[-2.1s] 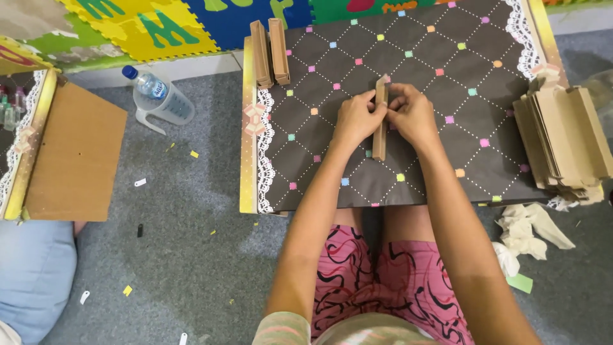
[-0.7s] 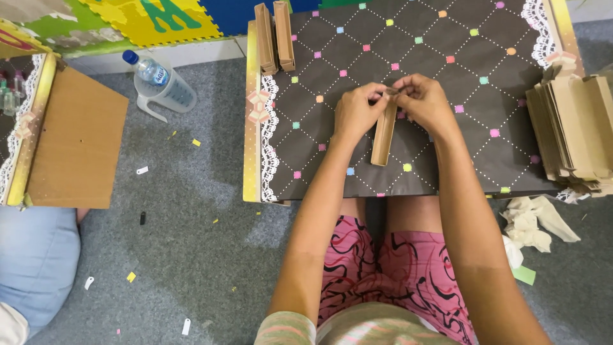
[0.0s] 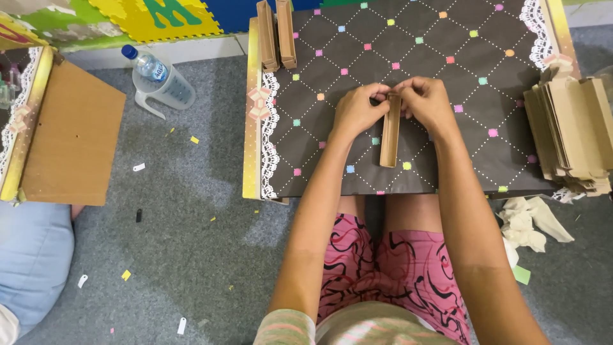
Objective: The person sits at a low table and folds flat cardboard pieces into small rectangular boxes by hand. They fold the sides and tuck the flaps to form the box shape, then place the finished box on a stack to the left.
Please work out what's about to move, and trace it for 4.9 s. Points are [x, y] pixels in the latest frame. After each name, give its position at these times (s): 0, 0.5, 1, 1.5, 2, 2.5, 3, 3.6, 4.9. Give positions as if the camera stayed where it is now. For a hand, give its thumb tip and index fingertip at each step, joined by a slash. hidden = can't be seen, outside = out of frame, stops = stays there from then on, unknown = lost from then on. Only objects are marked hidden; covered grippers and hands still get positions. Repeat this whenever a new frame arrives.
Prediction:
narrow brown cardboard box: [391, 130] [390, 131] [389, 127] [384, 129] [409, 126] [395, 95] [394, 91] stops
left hand: [392, 105]/[390, 91] [387, 104]/[388, 90] [387, 103]/[389, 91] [380, 101]/[386, 91] [379, 101]/[384, 93] [379, 104]/[382, 85] [374, 99]/[374, 95] [380, 102]/[383, 98] [375, 101]/[377, 97]
right hand: [401, 93]/[395, 91] [395, 96]/[394, 91] [406, 94]/[399, 83] [399, 98]/[399, 86] [386, 112]/[394, 74] [389, 108]/[385, 80] [396, 96]/[398, 93] [395, 100]/[397, 96] [401, 99]/[403, 95]

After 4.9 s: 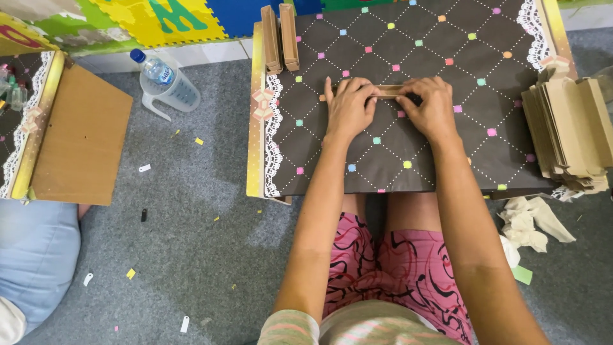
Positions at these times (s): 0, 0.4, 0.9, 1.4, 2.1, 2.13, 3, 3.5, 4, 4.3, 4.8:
narrow brown cardboard box: [389, 92] [374, 80] [404, 69] [413, 76] [389, 91] [389, 92] [387, 92] [385, 94] [379, 79] [391, 80] [388, 99]
left hand: [374, 101]/[376, 97] [378, 101]/[384, 96] [378, 101]/[390, 92] [384, 107]/[382, 102] [376, 101]/[377, 96] [377, 102]/[378, 97] [374, 102]/[376, 97] [372, 102]/[376, 99] [377, 105]/[382, 101] [380, 104]/[383, 102] [375, 113]/[373, 108]
right hand: [399, 100]/[401, 95] [390, 111]/[395, 107] [382, 114]/[387, 103] [392, 104]/[394, 96] [399, 98]/[402, 95] [398, 99]/[400, 96] [398, 102]/[402, 98] [395, 105]/[401, 103] [384, 118]/[391, 111] [382, 119]/[386, 112] [391, 108]/[393, 103]

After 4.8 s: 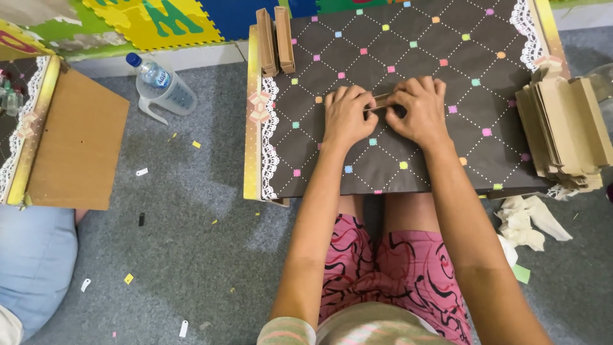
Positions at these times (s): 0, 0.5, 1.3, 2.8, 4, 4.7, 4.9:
narrow brown cardboard box: [385, 101] [379, 103] [370, 94] [378, 102] [384, 101] [382, 99] [388, 98]
left hand: [372, 115]/[370, 110] [367, 113]/[364, 108] [375, 109]/[375, 106] [371, 115]/[372, 112] [368, 114]/[370, 107] [378, 116]/[387, 109] [383, 118]/[386, 114]
right hand: [388, 110]/[390, 105] [384, 111]/[394, 110] [374, 122]/[392, 117] [380, 111]/[382, 108] [400, 109]/[402, 106] [380, 137]/[396, 132] [381, 139]/[393, 125]

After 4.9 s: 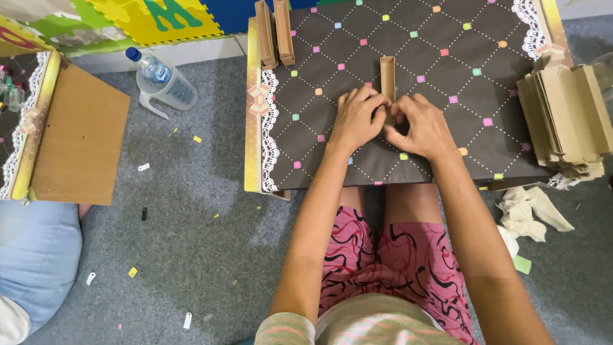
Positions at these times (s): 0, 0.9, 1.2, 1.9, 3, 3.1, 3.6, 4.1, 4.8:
narrow brown cardboard box: [388, 89] [390, 107] [388, 109] [397, 111] [394, 119] [393, 118] [409, 101] [420, 109] [410, 122]
left hand: [383, 110]/[387, 105] [376, 124]/[377, 120] [375, 123]/[376, 119] [374, 122]/[373, 121] [377, 124]/[382, 122] [377, 124]/[382, 121] [394, 131]/[393, 126] [395, 137]/[389, 132] [388, 134]/[385, 133]
right hand: [381, 131]/[393, 117] [385, 121]/[389, 117] [383, 118]/[389, 115] [407, 118]/[410, 114] [404, 137]/[412, 126] [404, 137]/[413, 132] [405, 144]/[407, 127] [403, 132]/[404, 125] [421, 129]/[423, 127]

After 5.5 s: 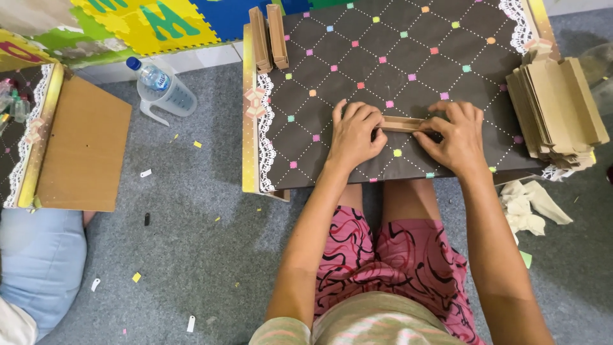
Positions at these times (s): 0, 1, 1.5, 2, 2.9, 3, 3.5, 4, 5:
narrow brown cardboard box: [401, 124] [416, 115] [404, 125] [408, 125] [406, 130] [404, 129] [391, 113] [410, 111] [408, 123]
left hand: [380, 132]/[379, 127] [383, 131]/[389, 130] [387, 140]/[385, 134] [386, 139]/[381, 136] [385, 136]/[382, 132] [388, 137]/[388, 131] [385, 133]/[390, 130] [390, 142]/[386, 134] [384, 140]/[386, 141]
right hand: [417, 133]/[423, 129] [386, 153]/[391, 142] [397, 136]/[399, 132] [420, 133]/[423, 128] [422, 141]/[427, 137] [417, 143]/[425, 138] [389, 153]/[396, 144] [395, 141]/[395, 131] [428, 121]/[432, 114]

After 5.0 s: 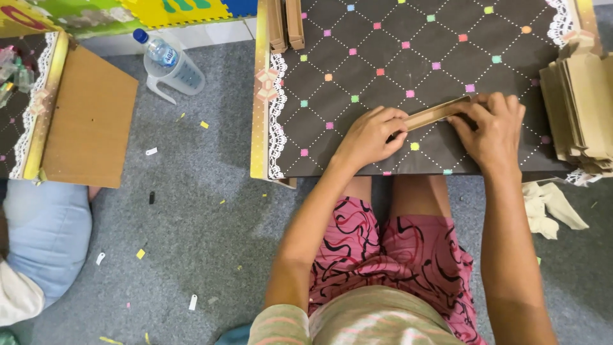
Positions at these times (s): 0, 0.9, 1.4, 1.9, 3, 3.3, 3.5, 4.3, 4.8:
narrow brown cardboard box: [431, 115] [321, 16] [309, 11] stops
flat cardboard box blank: [594, 99] [594, 99] [594, 99] [594, 99] [585, 96] [592, 94] [598, 91] outside [500, 63]
left hand: [403, 132]/[404, 133] [325, 48]/[324, 45] [314, 47]/[312, 40] [443, 84]/[447, 77] [525, 139]/[565, 107] [522, 141]/[566, 107] [522, 141]/[567, 106] [536, 124]/[572, 105] [480, 296]/[487, 291]
right hand: [450, 114]/[456, 106] [447, 119]/[464, 104] [444, 118]/[463, 104] [476, 110]/[483, 101] [606, 121]/[585, 119] [598, 123]/[585, 126] [599, 120]/[590, 121] outside [528, 112]/[528, 101]

